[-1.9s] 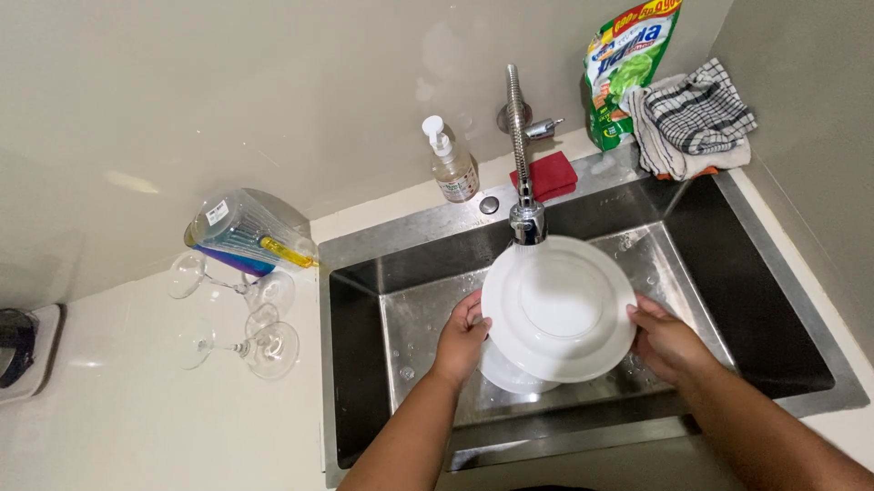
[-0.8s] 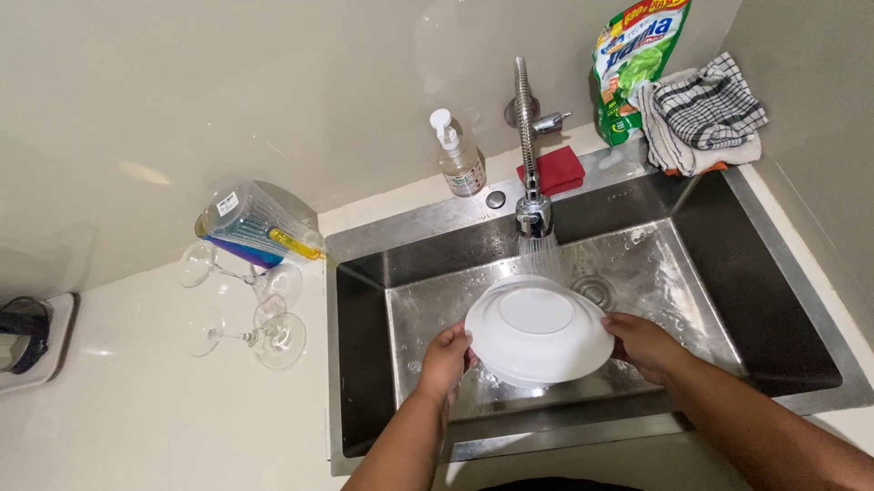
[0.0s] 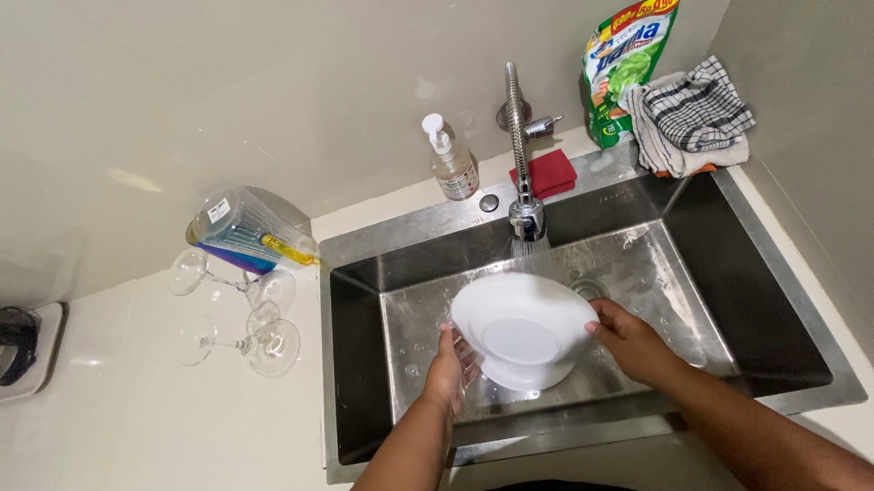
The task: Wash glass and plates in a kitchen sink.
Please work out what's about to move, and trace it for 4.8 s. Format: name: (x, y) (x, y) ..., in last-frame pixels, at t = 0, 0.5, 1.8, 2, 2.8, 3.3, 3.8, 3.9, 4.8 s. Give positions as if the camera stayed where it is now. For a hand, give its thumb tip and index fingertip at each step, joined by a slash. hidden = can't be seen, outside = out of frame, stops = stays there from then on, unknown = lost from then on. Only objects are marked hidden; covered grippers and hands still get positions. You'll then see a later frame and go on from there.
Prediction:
white round plate: (524, 322) (531, 314) (542, 330) (535, 325) (475, 326) (429, 335) (502, 336) (507, 315) (511, 337)
left hand: (445, 326)/(465, 333) (467, 334)/(467, 312) (486, 364)/(479, 346) (482, 362)/(472, 344) (440, 349)/(427, 338) (406, 369)/(393, 347) (469, 392)/(479, 338) (477, 385)/(479, 330) (443, 326)/(471, 333)
right hand: (588, 323)/(580, 317) (599, 322)/(592, 312) (612, 314)/(599, 284) (605, 312)/(593, 278) (540, 277)/(531, 280) (531, 237)/(529, 248) (539, 291)/(531, 292) (556, 288)/(546, 285) (574, 343)/(566, 338)

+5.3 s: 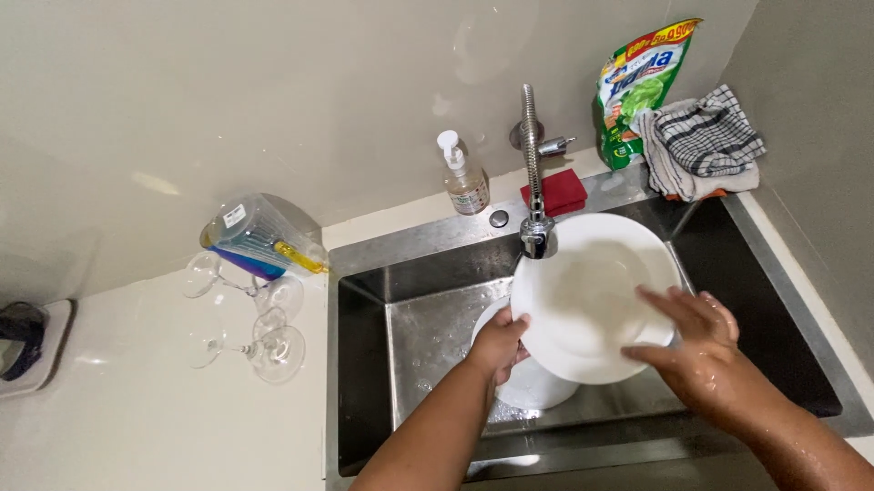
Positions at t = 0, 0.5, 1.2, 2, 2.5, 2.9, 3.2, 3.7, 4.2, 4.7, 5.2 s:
white round plate: (595, 297) (573, 298) (551, 330) (537, 344) (533, 314) (536, 319) (528, 312) (540, 324) (533, 295) (551, 315) (562, 312)
left hand: (527, 316)/(532, 307) (517, 321)/(516, 320) (507, 370)/(505, 370) (481, 363)/(479, 368) (479, 340)/(476, 342) (474, 344)/(477, 350) (472, 358)/(476, 336) (503, 325)/(503, 308) (480, 306)/(477, 296) (495, 319)/(495, 308) (499, 329)/(493, 328)
right hand: (646, 370)/(618, 364) (636, 332)/(656, 296) (609, 335)/(618, 294) (603, 347)/(604, 335) (606, 341)/(614, 308) (594, 306)/(568, 327) (584, 286)/(575, 290) (532, 286)/(535, 289) (561, 367)/(545, 317) (540, 274)/(535, 275) (601, 292)/(589, 294)

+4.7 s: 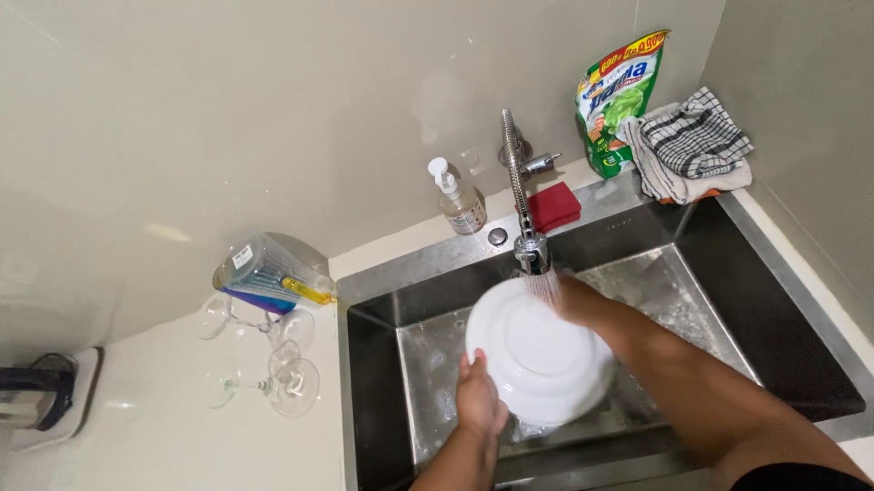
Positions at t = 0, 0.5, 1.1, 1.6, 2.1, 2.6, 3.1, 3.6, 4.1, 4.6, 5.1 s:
white round plate: (537, 341) (550, 335) (581, 322) (525, 316) (544, 321) (530, 317) (562, 338) (526, 329) (522, 331) (504, 340) (495, 350)
left hand: (479, 350)/(481, 337) (488, 358)/(485, 355) (514, 317)/(520, 309) (477, 325)/(481, 320) (492, 329)/(493, 325) (480, 322)/(493, 321) (495, 332)/(504, 332) (477, 344)/(483, 338) (466, 351)/(469, 336) (442, 379)/(438, 368) (416, 372)/(444, 361)
right hand: (526, 297)/(523, 297) (585, 314)/(576, 315) (609, 398)/(579, 375) (509, 319)/(517, 278) (541, 296)/(544, 250) (560, 353)/(545, 309) (522, 340)/(511, 294) (515, 385)/(523, 345) (559, 367)/(553, 353) (547, 348)/(538, 331) (545, 356)/(538, 345)

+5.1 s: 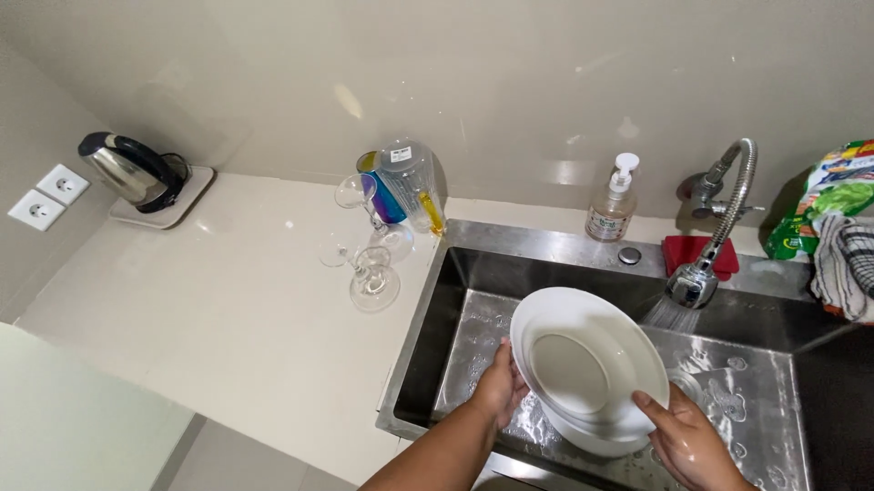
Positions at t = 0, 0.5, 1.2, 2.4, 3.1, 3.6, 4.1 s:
white round plate: (587, 363) (548, 367) (561, 362) (572, 376) (567, 376) (579, 371) (601, 403)
left hand: (501, 340)/(524, 345) (470, 345)/(496, 341) (469, 348)/(492, 344) (469, 350)/(496, 346) (474, 351)/(491, 338) (494, 372)/(494, 353) (497, 386)/(502, 372)
right hand: (644, 394)/(631, 381) (751, 261)/(752, 218) (779, 319)/(777, 305) (638, 424)/(637, 398) (630, 418)/(629, 391) (649, 419)/(646, 408) (665, 426)/(661, 410)

